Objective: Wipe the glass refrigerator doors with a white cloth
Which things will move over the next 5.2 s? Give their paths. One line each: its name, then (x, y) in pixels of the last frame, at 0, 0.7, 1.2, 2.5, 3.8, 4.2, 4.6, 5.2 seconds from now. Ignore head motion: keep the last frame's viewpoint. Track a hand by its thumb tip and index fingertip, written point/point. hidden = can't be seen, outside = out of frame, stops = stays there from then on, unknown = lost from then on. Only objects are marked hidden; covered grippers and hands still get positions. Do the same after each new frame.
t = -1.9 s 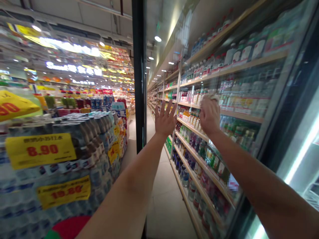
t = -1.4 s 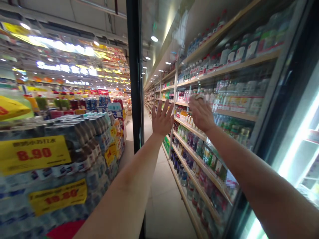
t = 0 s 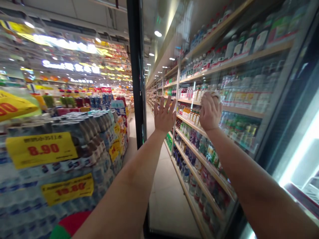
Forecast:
white cloth: (211, 97) (200, 101) (209, 99) (215, 99) (188, 123) (209, 108) (240, 102) (216, 104)
right hand: (201, 107)/(198, 98) (196, 112)/(190, 105) (201, 109)/(197, 101) (206, 108)/(204, 99) (187, 134)/(181, 129) (204, 119)/(198, 112) (231, 110)/(229, 100) (211, 116)/(204, 108)

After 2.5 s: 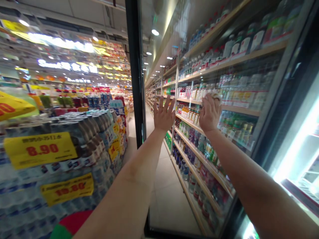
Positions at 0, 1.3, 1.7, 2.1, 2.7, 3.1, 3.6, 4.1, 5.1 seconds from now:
white cloth: (212, 98) (187, 122) (207, 107) (237, 102) (214, 103) (233, 99) (199, 107) (236, 98) (183, 115)
left hand: (174, 111)/(175, 99) (173, 110)/(174, 99) (173, 111)/(175, 99) (174, 110)/(175, 98) (175, 110)/(174, 99) (173, 111)/(175, 99) (173, 111)/(175, 99) (173, 111)/(175, 99) (181, 123)/(184, 115)
right hand: (204, 107)/(202, 98) (186, 133)/(180, 128) (202, 118)/(196, 111) (229, 109)/(226, 99) (209, 115)/(202, 107) (222, 109)/(220, 99) (195, 119)/(189, 112) (227, 108)/(225, 97) (185, 125)/(185, 111)

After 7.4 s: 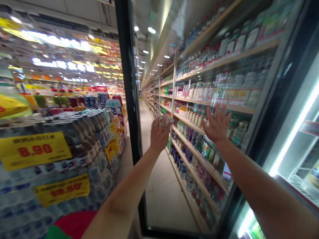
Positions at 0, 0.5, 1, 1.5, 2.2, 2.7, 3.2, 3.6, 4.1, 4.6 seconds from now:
white cloth: (165, 122) (161, 117) (170, 123) (166, 119) (170, 124) (167, 119) (178, 129) (175, 127) (169, 123) (168, 123)
left hand: (169, 132)/(174, 125) (165, 127)/(170, 121) (167, 128)/(174, 123) (164, 125)/(170, 120) (168, 130)/(175, 126) (165, 127)/(172, 123) (175, 133)/(182, 129) (173, 130)/(180, 126) (170, 130)/(176, 126) (171, 130)/(176, 127)

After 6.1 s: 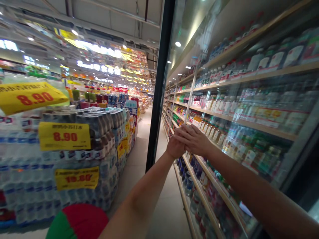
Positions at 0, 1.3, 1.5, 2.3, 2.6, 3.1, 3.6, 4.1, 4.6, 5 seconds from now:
white cloth: (180, 133) (227, 124) (259, 118) (252, 132) (232, 150) (226, 145) (220, 147) (220, 140) (214, 140) (221, 133)
right hand: (182, 144)/(173, 136) (232, 131)/(229, 120) (242, 130)/(240, 119) (248, 146)/(239, 135) (234, 155)/(224, 145) (226, 153)/(218, 142) (221, 154)/(214, 143) (223, 149)/(214, 141) (220, 148)/(209, 140) (225, 142)/(217, 131)

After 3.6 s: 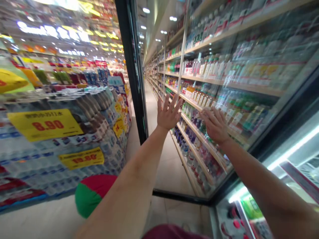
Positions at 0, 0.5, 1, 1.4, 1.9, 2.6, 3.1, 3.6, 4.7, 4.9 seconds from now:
white cloth: (207, 112) (208, 104) (202, 105) (208, 98) (204, 103) (228, 89) (253, 76) (241, 65) (237, 86) (243, 93)
right hand: (208, 118)/(201, 109) (210, 114)/(201, 106) (207, 113)/(197, 106) (212, 106)/(205, 95) (208, 111)/(200, 101) (222, 105)/(220, 90) (241, 91)/(245, 73) (229, 84)/(228, 66) (234, 101)/(231, 86) (234, 105)/(237, 89)

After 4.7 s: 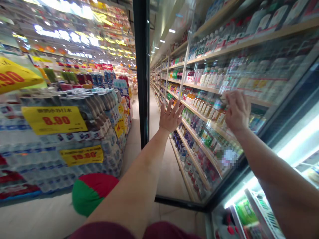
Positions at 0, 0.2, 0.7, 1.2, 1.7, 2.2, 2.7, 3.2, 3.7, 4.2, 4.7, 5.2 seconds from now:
white cloth: (231, 96) (236, 102) (232, 104) (247, 106) (245, 108) (230, 103) (221, 100) (224, 99) (229, 94) (224, 96) (236, 77) (203, 100)
right hand: (228, 109)/(226, 97) (228, 112)/(230, 99) (226, 114)/(229, 101) (238, 113)/(244, 100) (238, 117)/(243, 105) (226, 114)/(227, 101) (217, 111)/(215, 99) (219, 111)/(218, 98) (222, 106)/(220, 93) (216, 107)/(214, 96) (227, 90)/(227, 76) (206, 109)/(198, 101)

